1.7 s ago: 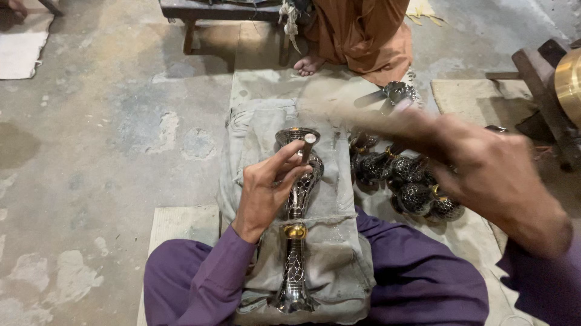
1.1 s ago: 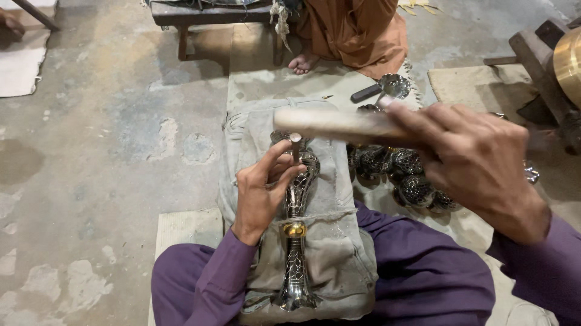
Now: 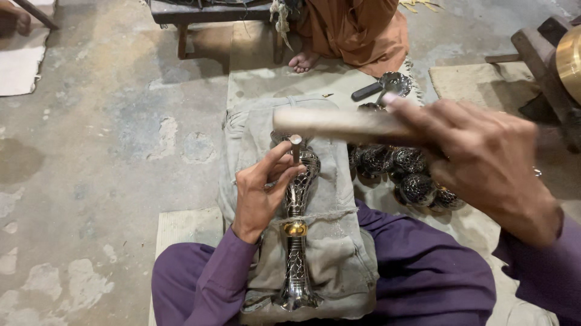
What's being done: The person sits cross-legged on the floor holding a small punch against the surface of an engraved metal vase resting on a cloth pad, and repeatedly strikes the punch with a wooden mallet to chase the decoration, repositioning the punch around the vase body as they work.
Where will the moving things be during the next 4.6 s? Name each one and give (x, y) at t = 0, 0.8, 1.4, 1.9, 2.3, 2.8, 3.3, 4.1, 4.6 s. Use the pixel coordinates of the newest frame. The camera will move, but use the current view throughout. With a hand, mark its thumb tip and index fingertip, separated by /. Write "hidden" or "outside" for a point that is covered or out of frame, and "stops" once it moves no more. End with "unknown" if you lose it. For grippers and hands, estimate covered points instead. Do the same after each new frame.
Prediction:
wooden mallet stick: (386, 129) (384, 149) (380, 152) (383, 114) (391, 125) (405, 130) (400, 123) (404, 126) (404, 117)
small metal punch: (296, 153) (298, 159) (299, 141) (301, 140) (303, 141) (304, 139) (305, 141) (308, 140) (310, 140)
left hand: (295, 170)/(289, 141) (295, 171)/(293, 144) (303, 157)/(296, 129) (303, 156)/(295, 130) (308, 157)/(300, 131) (305, 156)/(299, 128) (305, 156)/(301, 129) (307, 157)/(304, 129) (308, 158)/(307, 127)
right hand: (419, 137)/(399, 104) (413, 160)/(396, 129) (406, 170)/(389, 136) (420, 126)/(400, 92) (422, 142)/(400, 107) (436, 144)/(411, 107) (425, 143)/(415, 108) (432, 141)/(422, 107) (434, 139)/(428, 100)

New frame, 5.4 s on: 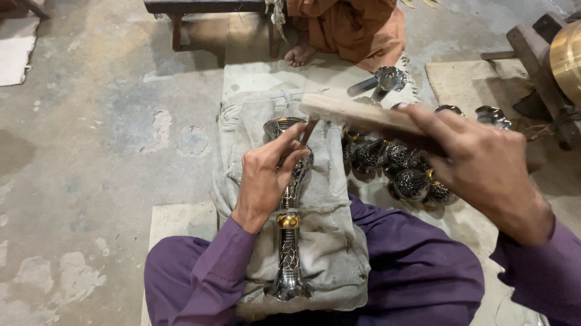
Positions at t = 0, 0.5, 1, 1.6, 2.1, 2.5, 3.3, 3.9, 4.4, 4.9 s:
wooden mallet stick: (399, 125) (404, 128) (401, 128) (396, 148) (391, 128) (392, 123) (402, 121) (418, 93) stops
small metal punch: (307, 134) (307, 136) (308, 137) (309, 140) (308, 125) (307, 128) (309, 126) stops
right hand: (423, 146)/(414, 110) (437, 140)/(417, 110) (428, 142)/(418, 113) (420, 168)/(407, 132) (404, 160)/(404, 117) (416, 149)/(410, 110) (425, 143)/(416, 107) (427, 129)/(438, 91) (431, 132)/(438, 88) (437, 126)/(438, 90)

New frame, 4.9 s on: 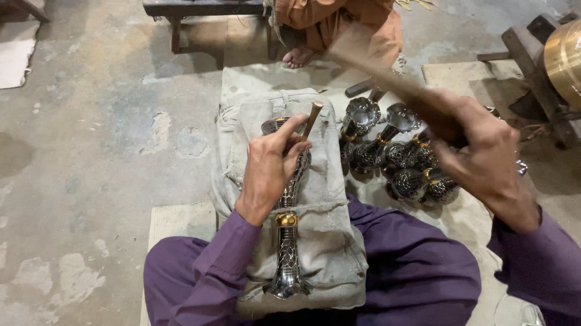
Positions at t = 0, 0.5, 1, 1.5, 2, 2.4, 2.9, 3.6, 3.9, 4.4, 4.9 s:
wooden mallet stick: (413, 95) (400, 107) (396, 121) (419, 96) (430, 100) (443, 162) (381, 185) outside (282, 325) (384, 162) (374, 150)
small metal punch: (310, 122) (310, 123) (308, 123) (308, 124) (309, 125) (264, 143) (285, 149) (255, 143) (278, 149) (293, 159) (291, 164)
left hand: (304, 145)/(305, 113) (308, 146)/(305, 117) (307, 144)/(303, 115) (307, 147)/(303, 115) (308, 147)/(305, 118) (274, 160)/(265, 132) (290, 166)/(282, 137) (266, 161)/(255, 134) (283, 171)/(276, 142) (297, 174)/(288, 146) (293, 176)/(284, 153)
right hand: (434, 126)/(434, 90) (435, 143)/(416, 108) (430, 146)/(418, 110) (433, 132)/(432, 91) (421, 138)/(428, 104) (400, 214)/(409, 178) (348, 239)/(355, 229) (292, 309)/(285, 298) (323, 306)/(306, 289) (397, 199)/(403, 157) (405, 170)/(389, 137)

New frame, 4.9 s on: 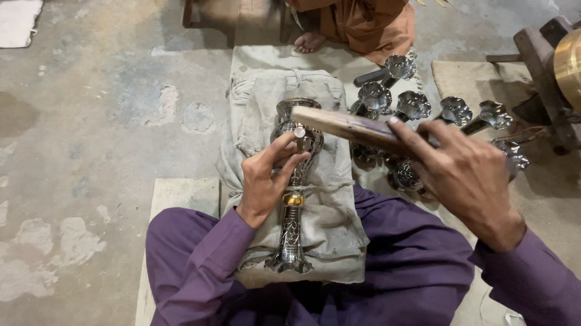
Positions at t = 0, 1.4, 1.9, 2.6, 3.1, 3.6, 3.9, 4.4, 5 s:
wooden mallet stick: (381, 136) (398, 137) (406, 120) (400, 125) (399, 127) (402, 129) (401, 126) (434, 93) (392, 125)
left hand: (300, 155)/(293, 131) (299, 154)/(294, 129) (298, 154)/(295, 130) (301, 155)/(296, 130) (301, 157)/(297, 130) (302, 156)/(300, 128) (303, 157)/(300, 128) (304, 156)/(303, 128) (306, 155)/(305, 127)
right hand: (410, 158)/(398, 123) (430, 150)/(420, 113) (426, 150)/(417, 113) (426, 137)/(423, 105) (432, 140)/(422, 107) (435, 136)/(425, 109) (439, 131)/(428, 107) (421, 124)/(408, 98) (424, 129)/(417, 104)

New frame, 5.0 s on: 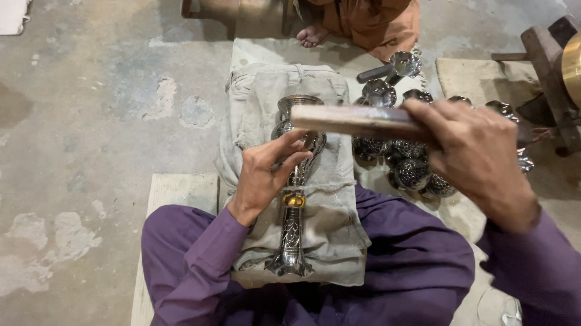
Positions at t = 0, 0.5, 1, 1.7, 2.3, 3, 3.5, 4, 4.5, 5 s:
wooden mallet stick: (395, 124) (394, 127) (398, 130) (414, 120) (426, 105) (420, 113) (430, 115) (431, 107) (409, 123) (414, 143)
right hand: (428, 129)/(422, 103) (429, 131)/(425, 107) (426, 133)/(423, 114) (440, 140)/(431, 108) (427, 136)/(426, 100) (429, 146)/(431, 111) (425, 142)/(425, 111) (433, 138)/(448, 99) (430, 145)/(431, 109) (422, 153)/(421, 120)

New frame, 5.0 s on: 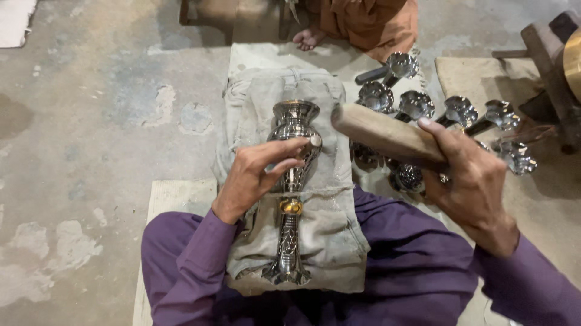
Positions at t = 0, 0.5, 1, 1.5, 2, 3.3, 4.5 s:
wooden mallet stick: (413, 145) (403, 126) (401, 127) (397, 140) (390, 132) (410, 159) (414, 166)
small metal punch: (308, 150) (307, 146) (312, 142) (306, 145) (304, 145) (331, 144) (334, 146)
left hand: (297, 165)/(304, 138) (301, 163)/(305, 132) (303, 163)/(308, 132) (300, 162)/(303, 130) (300, 162)/(300, 131) (311, 159)/(331, 137) (309, 158)/(337, 134)
right hand: (421, 155)/(418, 122) (420, 157)/(416, 114) (416, 143)/(419, 107) (421, 159)/(404, 122) (423, 141)/(419, 110) (376, 202)/(388, 192) (393, 184)/(405, 179)

